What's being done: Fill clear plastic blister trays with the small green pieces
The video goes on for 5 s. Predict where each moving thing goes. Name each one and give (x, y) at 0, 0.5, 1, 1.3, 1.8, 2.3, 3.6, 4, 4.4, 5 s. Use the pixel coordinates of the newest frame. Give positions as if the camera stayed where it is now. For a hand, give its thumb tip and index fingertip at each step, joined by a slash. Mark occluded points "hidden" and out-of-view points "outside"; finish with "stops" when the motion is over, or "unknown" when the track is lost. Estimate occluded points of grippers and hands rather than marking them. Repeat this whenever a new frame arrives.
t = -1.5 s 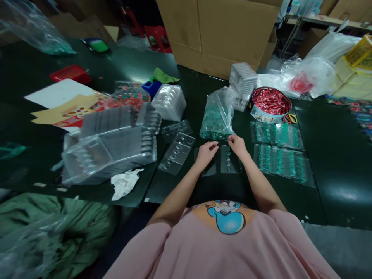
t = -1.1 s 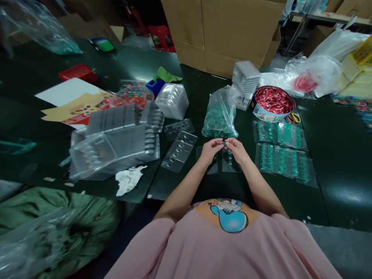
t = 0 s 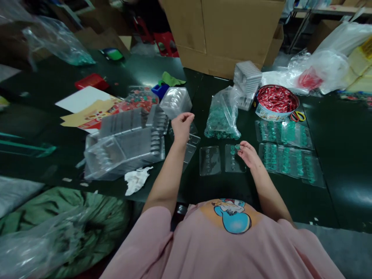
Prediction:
small green piece: (238, 147) (234, 149) (232, 151) (233, 151) (230, 152) (231, 155) (229, 177) (235, 166) (239, 163) (236, 154)
right hand: (240, 146)/(241, 144) (237, 148)/(238, 146) (234, 150)/(235, 149) (232, 153)/(236, 151) (231, 154)/(231, 151) (231, 155)/(234, 159) (230, 175)/(230, 174) (239, 167)/(239, 169) (242, 165)/(246, 166) (246, 168)/(248, 168)

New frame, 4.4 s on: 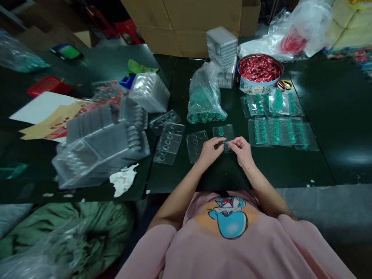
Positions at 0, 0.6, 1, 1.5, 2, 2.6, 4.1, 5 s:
small green piece: (226, 143) (223, 135) (223, 136) (223, 137) (222, 137) (222, 137) hidden hidden
small green piece: hidden hidden hidden hidden hidden (206, 121) (191, 135) (195, 137)
left hand: (222, 146)/(227, 141) (222, 138)/(225, 134) (223, 141)/(226, 139) (222, 140)/(226, 138) (213, 134)/(216, 130) (205, 125)/(207, 120) (190, 137)/(189, 131) (194, 139)/(197, 136)
right hand: (229, 144)/(234, 144) (234, 146)/(237, 146) (233, 148)/(236, 147) (231, 147)/(235, 147) (232, 120)/(229, 119) (224, 126)/(221, 121) (190, 135)/(193, 136) (201, 132)/(204, 132)

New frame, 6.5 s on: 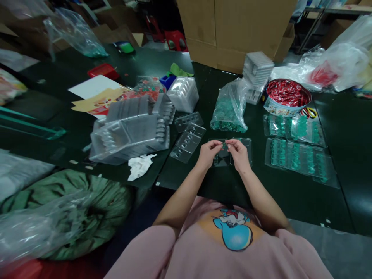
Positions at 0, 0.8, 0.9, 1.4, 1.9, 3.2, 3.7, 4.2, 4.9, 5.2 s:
small green piece: (225, 146) (223, 148) (223, 148) (222, 149) (223, 147) (221, 146) (222, 147) (223, 147) (225, 150) (218, 155)
left hand: (224, 146)/(222, 145) (223, 149)/(220, 148) (223, 149)/(221, 148) (221, 150)/(222, 150) (222, 148)/(223, 149) (219, 152)/(218, 153) (220, 149)/(219, 151) (220, 148)/(220, 150) (223, 154)/(225, 153) (217, 158)/(217, 158)
right hand: (228, 145)/(227, 143) (224, 148)/(226, 147) (225, 149)/(226, 148) (225, 149)/(223, 149) (227, 147)/(226, 147) (223, 148)/(222, 146) (226, 148)/(225, 150) (227, 148)/(227, 150) (227, 149)/(230, 146) (220, 156)/(218, 154)

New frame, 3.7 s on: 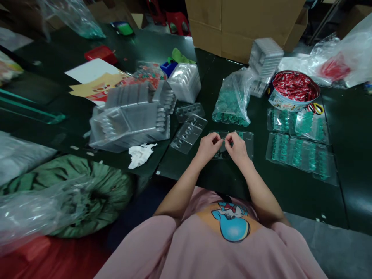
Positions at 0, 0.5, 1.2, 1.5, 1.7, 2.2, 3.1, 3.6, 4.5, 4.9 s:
small green piece: (223, 139) (224, 139) (226, 142) (219, 148) (217, 141) (218, 135) (217, 131) hidden hidden hidden
left hand: (221, 141)/(220, 143) (221, 141)/(221, 143) (224, 147)/(226, 146) (218, 150)/(217, 150) (216, 143)/(215, 143) (215, 137)/(218, 137) (215, 136)/(218, 138) (217, 136)/(219, 135) (217, 137)/(220, 134) (214, 136)/(220, 133)
right hand: (227, 140)/(226, 142) (228, 141)/(228, 143) (228, 142)/(231, 139) (221, 149)/(219, 147) (218, 143)/(219, 141) (223, 136)/(220, 136) (222, 132)/(218, 132) (221, 135)/(217, 134) (245, 128)/(242, 125) (244, 128)/(241, 126)

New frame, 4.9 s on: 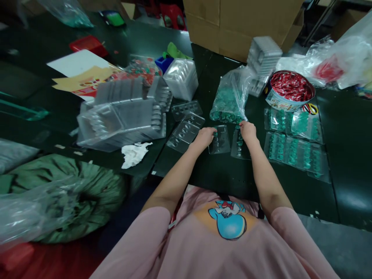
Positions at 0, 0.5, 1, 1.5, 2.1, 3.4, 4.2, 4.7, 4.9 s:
small green piece: (239, 124) (233, 127) (224, 136) (216, 153) (215, 139) (215, 132) (214, 131) (214, 130) (216, 129)
left hand: (211, 135)/(217, 131) (226, 134)/(226, 132) (224, 138)/(221, 136) (215, 154)/(214, 153) (212, 141)/(214, 139) (211, 134)/(215, 131) (210, 134)/(215, 131) (210, 134)/(214, 134) (213, 132)/(217, 130)
right hand: (241, 126)/(239, 125) (234, 127)/(234, 127) (227, 137)/(226, 137) (217, 154)/(218, 154) (219, 137)/(220, 138) (220, 132)/(216, 131) (219, 132)/(216, 132) (219, 131)/(216, 131) (224, 128)/(220, 128)

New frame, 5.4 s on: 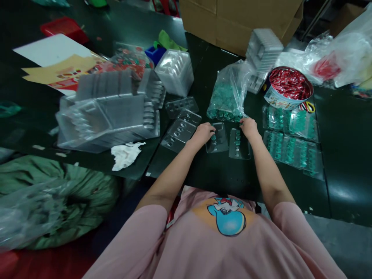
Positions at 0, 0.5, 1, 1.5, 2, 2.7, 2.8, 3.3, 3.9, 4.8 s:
small green piece: (240, 121) (225, 140) (217, 158) (215, 143) (214, 140) hidden hidden hidden hidden hidden
left hand: (214, 133)/(216, 131) (225, 143)/(225, 139) (217, 159)/(212, 161) (213, 145)/(212, 145) (209, 143)/(213, 141) (215, 143)/(217, 141) (215, 143)/(217, 141) (217, 143)/(217, 136) (229, 148)/(230, 147) (225, 146)/(228, 148)
right hand: (242, 126)/(239, 123) (225, 140)/(226, 138) (219, 157)/(219, 160) (217, 144)/(217, 143) (218, 139)/(215, 141) (236, 142)/(233, 141) (237, 142)/(235, 142) (237, 139)/(234, 140) (236, 141)/(236, 143) (231, 150)/(223, 147)

